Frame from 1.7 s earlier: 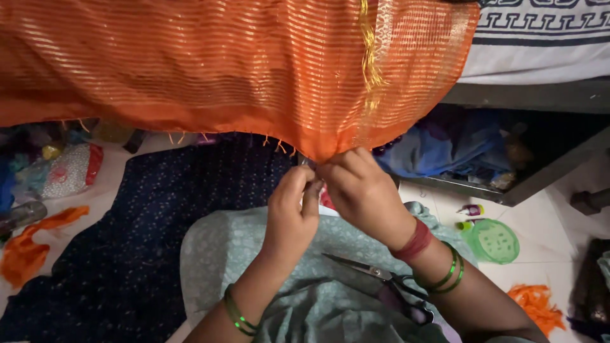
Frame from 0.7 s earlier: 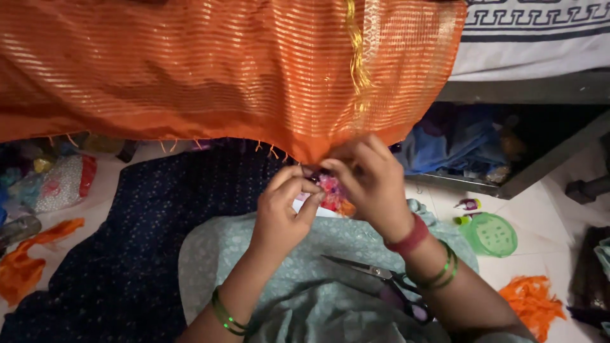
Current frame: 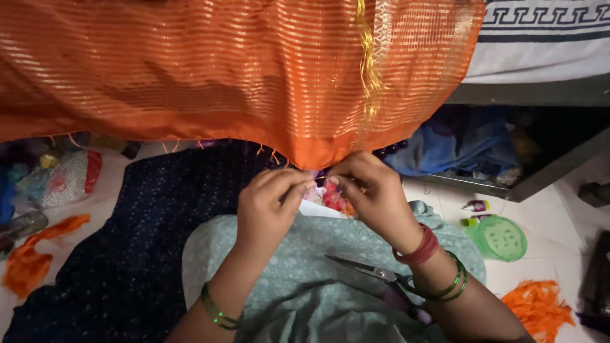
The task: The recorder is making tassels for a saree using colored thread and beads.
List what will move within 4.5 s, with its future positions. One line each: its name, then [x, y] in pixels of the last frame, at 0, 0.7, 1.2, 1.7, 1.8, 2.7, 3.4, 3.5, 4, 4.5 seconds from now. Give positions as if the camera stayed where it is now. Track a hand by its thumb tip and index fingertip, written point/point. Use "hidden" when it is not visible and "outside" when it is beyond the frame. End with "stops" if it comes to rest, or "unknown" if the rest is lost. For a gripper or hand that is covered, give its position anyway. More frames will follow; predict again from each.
dark purple thread tassel with needle: [319, 175] [308, 186] [314, 175] [313, 177] [314, 177] [319, 173] [324, 177] [319, 173] [306, 164] [301, 145]
left hand: [306, 182]/[307, 174] [293, 172]/[291, 169] [307, 184]/[303, 185] [315, 183]/[314, 179] [312, 181]/[313, 178] [330, 190]/[327, 183] [308, 181]/[305, 182] [317, 189]/[314, 188] [309, 181]/[304, 181] [292, 149]/[287, 152]
right hand: [333, 181]/[334, 175] [333, 185]/[317, 180] [328, 190]/[326, 179] [329, 181]/[319, 166] [322, 182]/[320, 151] [345, 189]/[337, 183] [345, 183]/[346, 181] [335, 193]/[336, 190] [423, 292]/[419, 279] [427, 300]/[417, 279]

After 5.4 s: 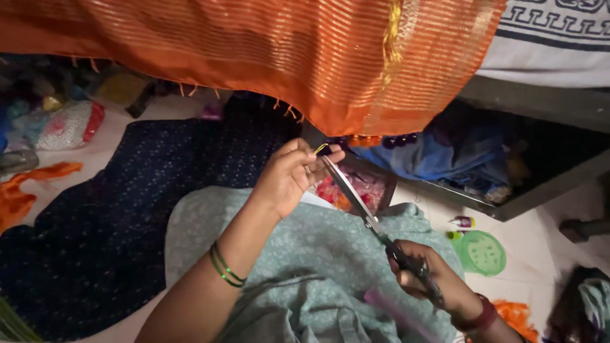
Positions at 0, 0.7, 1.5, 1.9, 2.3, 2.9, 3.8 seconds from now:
black-handled scissors: [376, 227] [371, 214] [420, 211] [386, 184] [343, 159] [380, 207] hidden
dark purple thread tassel with needle: [324, 150] [321, 148] [330, 141] [321, 143] [306, 146] [303, 176] [329, 178]
left hand: [309, 154]/[305, 155] [312, 155]/[308, 158] [326, 141]/[328, 144] [318, 151]/[323, 152] [312, 153]/[316, 153] [307, 177]/[309, 177] [332, 186]/[330, 175]
right hand: [401, 279]/[399, 272] [381, 260]/[387, 254] [428, 260]/[438, 246] [405, 232]/[421, 208] [384, 203]/[392, 174] [402, 249]/[418, 233] [344, 203]/[345, 198]

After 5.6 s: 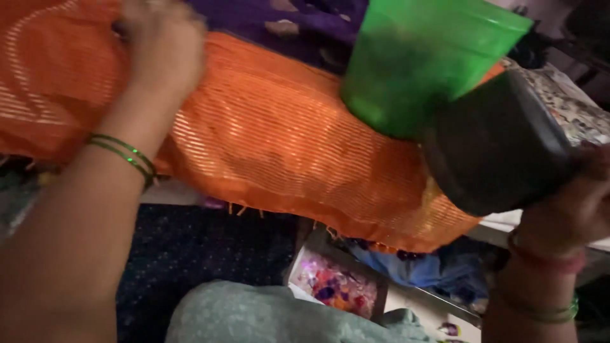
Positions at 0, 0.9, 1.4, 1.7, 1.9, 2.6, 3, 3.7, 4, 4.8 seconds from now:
orange saree with gold stripes: [262, 138] [293, 142] [350, 166] [351, 163] [377, 215] stops
black round container: [498, 143] [317, 93] [317, 93] [317, 93] hidden hidden hidden hidden hidden hidden
right hand: [582, 158]/[555, 156] [524, 105]/[521, 123] [537, 125]/[539, 119] unknown

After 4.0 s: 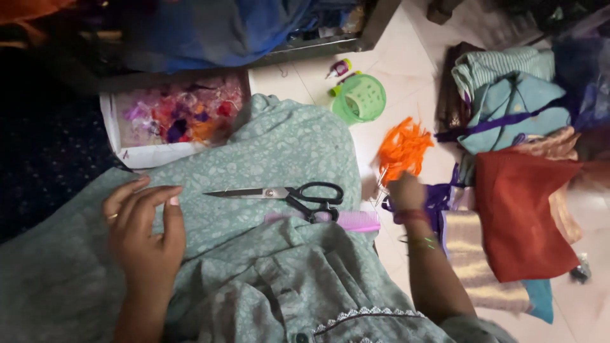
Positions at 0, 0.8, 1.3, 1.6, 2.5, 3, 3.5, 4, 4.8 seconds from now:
orange thread bundle with needle: [393, 171] [347, 184] [331, 180] [276, 176] [268, 201] [298, 194] [327, 117] [298, 162] [256, 185]
left hand: [173, 197]/[177, 192] [333, 207]/[331, 187] [248, 208]/[244, 189] [250, 133]/[259, 111] [253, 183]/[255, 176] [240, 175]/[241, 173] [294, 182]/[293, 193] [272, 183]/[263, 152] [239, 185]/[241, 173]
right hand: [395, 185]/[396, 185] [355, 177]/[363, 169] [387, 49]/outside [301, 126]/[299, 114] [286, 140]/[295, 130] [303, 157]/[312, 153] outside [335, 70]/[349, 54] [232, 161]/[231, 149]

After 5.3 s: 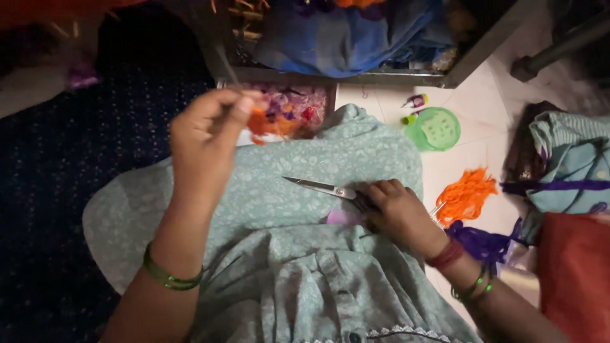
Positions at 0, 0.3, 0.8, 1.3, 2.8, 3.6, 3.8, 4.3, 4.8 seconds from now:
black-handled scissors: [351, 194] [333, 214] [331, 226] stops
pink comb: [345, 218] [397, 226] [403, 185] [391, 102] [464, 57] [364, 187] [428, 147] [404, 148] [425, 149]
orange thread bundle with needle: [262, 122] [266, 115] [237, 119] [254, 138] [247, 136] [368, 170] [367, 184] stops
left hand: [246, 101]/[255, 102] [233, 97]/[241, 94] [221, 103]/[228, 100] [204, 113]/[208, 108] [231, 125]/[232, 124] [339, 199]/[338, 201] [331, 208]/[331, 210] [325, 202]/[326, 202] [324, 201]/[324, 202]
right hand: [366, 219]/[361, 187] [357, 247]/[356, 237] [435, 210]/[428, 204] [417, 140]/[412, 130] [457, 99]/[455, 96] [409, 206]/[406, 190] [438, 182]/[440, 176] [418, 195]/[419, 184] [431, 185]/[436, 172]

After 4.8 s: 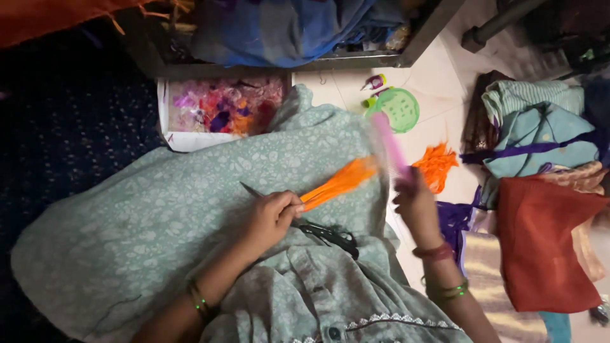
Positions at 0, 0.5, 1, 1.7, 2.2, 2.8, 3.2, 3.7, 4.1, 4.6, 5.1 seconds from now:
orange saree with gold stripes: [48, 13] [48, 13] [48, 13] [48, 13] [48, 13] [48, 13] outside outside outside outside outside
pink comb: [393, 149] [378, 158] [348, 186] [364, 176] outside stops
orange thread bundle with needle: [338, 184] [342, 197] [331, 193] [254, 199] [290, 222] [337, 148] [280, 182] [275, 142] stops
left hand: [297, 206]/[297, 207] [305, 210]/[303, 210] [296, 210]/[294, 211] [226, 171]/[226, 166] [297, 206]/[287, 171] [228, 117]/[213, 89] [249, 119]/[246, 116] [255, 145]/[259, 143] [255, 149]/[259, 147] stops
right hand: [400, 181]/[403, 168] [396, 191]/[400, 181] [373, 224]/[372, 208] [407, 195]/[401, 177] [290, 193]/[285, 182] [400, 105]/[398, 95] [307, 136]/[303, 128] [297, 131]/[277, 123] [296, 130]/[274, 119] [295, 126]/[276, 125] [291, 125]/[277, 125]

